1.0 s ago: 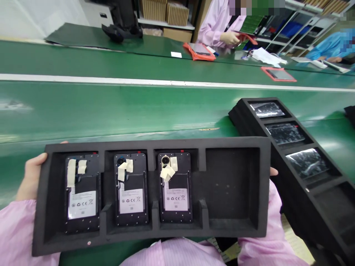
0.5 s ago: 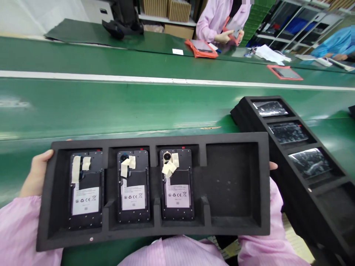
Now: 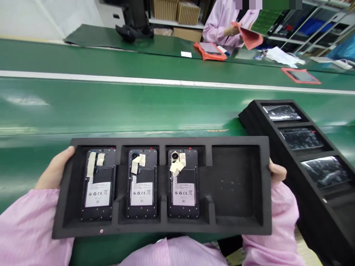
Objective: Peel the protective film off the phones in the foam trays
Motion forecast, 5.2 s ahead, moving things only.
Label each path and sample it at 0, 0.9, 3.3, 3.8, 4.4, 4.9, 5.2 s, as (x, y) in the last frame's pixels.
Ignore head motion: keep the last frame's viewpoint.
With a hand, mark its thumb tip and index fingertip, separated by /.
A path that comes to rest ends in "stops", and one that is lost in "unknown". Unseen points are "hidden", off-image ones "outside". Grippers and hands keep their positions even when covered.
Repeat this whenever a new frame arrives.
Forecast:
black foam tray: (165, 186) (143, 188) (152, 183) (165, 175) stops
black phone with tape strips: (99, 185) (94, 187) (103, 183) (117, 180) (117, 179) (109, 182) (104, 191)
black phone with tape strips: (142, 183) (144, 182) (144, 178) (151, 181) (151, 181) (151, 181) (152, 190)
black phone with tape strips: (184, 183) (183, 179) (180, 173) (186, 171) (159, 178) (152, 170) (153, 169)
left hand: (81, 150)/(88, 149) (63, 157)/(62, 137) unknown
right hand: (255, 153)/(241, 150) (180, 163)/(177, 157) (231, 147)/(237, 129) (182, 172)/(194, 152) (148, 176)/(169, 140) (141, 172)/(158, 144) (142, 173)/(164, 141)

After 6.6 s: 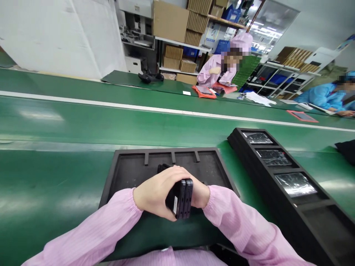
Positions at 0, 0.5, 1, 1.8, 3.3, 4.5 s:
black phone with tape strips: (176, 195) (161, 185) (163, 189) (162, 187) (162, 191) (152, 185)
black phone with tape strips: (184, 195) (167, 185) (168, 192) (168, 191) (167, 194) (158, 189)
black phone with tape strips: (189, 195) (170, 183) (172, 187) (176, 190) (174, 195) (196, 159)
left hand: (182, 216)/(194, 178) (171, 201)/(168, 161) (175, 206)/(170, 181) (177, 214)/(169, 165) (176, 239)/(160, 165) (167, 213)/(149, 158)
right hand: (174, 165)/(166, 181) (159, 200)/(162, 159) (156, 201)/(162, 166) (163, 216)/(168, 164) (162, 223)/(164, 169) (194, 183)/(192, 146)

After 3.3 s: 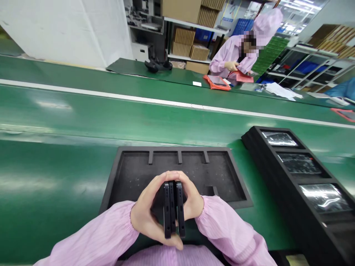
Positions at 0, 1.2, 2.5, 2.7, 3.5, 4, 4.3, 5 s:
black phone with tape strips: (167, 208) (155, 201) (151, 195) (155, 196) (162, 206) (166, 215) (166, 219) (166, 207)
black phone with tape strips: (172, 206) (162, 200) (158, 195) (161, 196) (169, 206) (172, 215) (173, 218) (173, 206)
black phone with tape strips: (180, 208) (209, 168) (200, 168) (177, 193) (176, 208) (178, 215) (179, 217) (179, 207)
left hand: outside/(166, 176) (172, 237)/(152, 166) (164, 230)/(163, 171) (169, 234)/(166, 171) (177, 264)/(173, 178) (182, 265)/(176, 187) outside/(176, 189) (183, 252)/(177, 180)
right hand: (166, 238)/(170, 176) (206, 199)/(204, 151) (202, 194)/(195, 151) (168, 228)/(171, 169) (161, 232)/(168, 176) (161, 222)/(164, 181) (161, 225)/(165, 184) (162, 222)/(165, 176)

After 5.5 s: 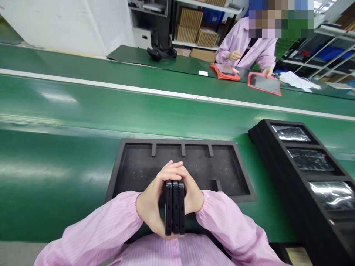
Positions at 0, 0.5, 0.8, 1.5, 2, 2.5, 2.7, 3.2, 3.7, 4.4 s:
black phone with tape strips: (168, 207) (171, 199) (171, 196) (168, 207) (155, 201) (154, 199) (154, 197) (154, 196) (163, 200) (171, 207)
black phone with tape strips: (175, 207) (178, 198) (177, 195) (175, 207) (162, 201) (162, 199) (162, 197) (162, 196) (170, 198) (178, 207)
black phone with tape strips: (181, 207) (184, 199) (183, 195) (192, 192) (193, 169) (203, 164) (207, 163) (198, 171) (182, 200) (183, 208)
left hand: (184, 249)/(180, 180) (187, 233)/(183, 173) (186, 228)/(181, 171) (186, 233)/(181, 177) (173, 233)/(167, 177) (172, 228)/(167, 174) (172, 228)/(167, 174) (171, 227)/(165, 173) (183, 245)/(176, 171) (188, 254)/(183, 180)
right hand: (164, 213)/(168, 175) (169, 221)/(170, 168) (167, 208)/(171, 166) (179, 226)/(179, 167) (183, 188)/(186, 156) (201, 167)/(200, 148) (208, 162)/(207, 148) (182, 197)/(187, 156) (164, 223)/(174, 172) (166, 228)/(170, 177)

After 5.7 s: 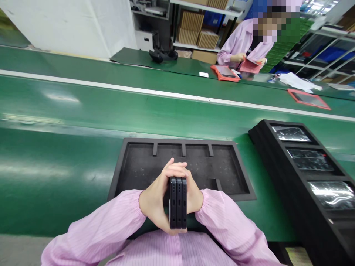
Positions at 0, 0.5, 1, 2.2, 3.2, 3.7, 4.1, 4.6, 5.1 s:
black phone with tape strips: (172, 202) (172, 198) (174, 207) (158, 188) (164, 173) stops
black phone with tape strips: (179, 202) (178, 198) (180, 207) (163, 188) (170, 173) stops
black phone with tape strips: (184, 202) (184, 199) (185, 207) (169, 187) (177, 174) stops
left hand: (186, 238)/(185, 178) (186, 234)/(186, 175) (183, 241)/(187, 182) (175, 161)/(177, 144) (169, 146)/(174, 140) (170, 164)/(175, 140) (169, 168)/(174, 142) (173, 169)/(173, 141) (168, 172)/(176, 142)
right hand: (164, 222)/(173, 173) (164, 217)/(172, 169) (165, 216)/(173, 180) (162, 191)/(158, 202) (178, 153)/(174, 139) (177, 169)/(176, 138) (176, 168)/(176, 141) (174, 171)/(176, 140) (178, 163)/(176, 141)

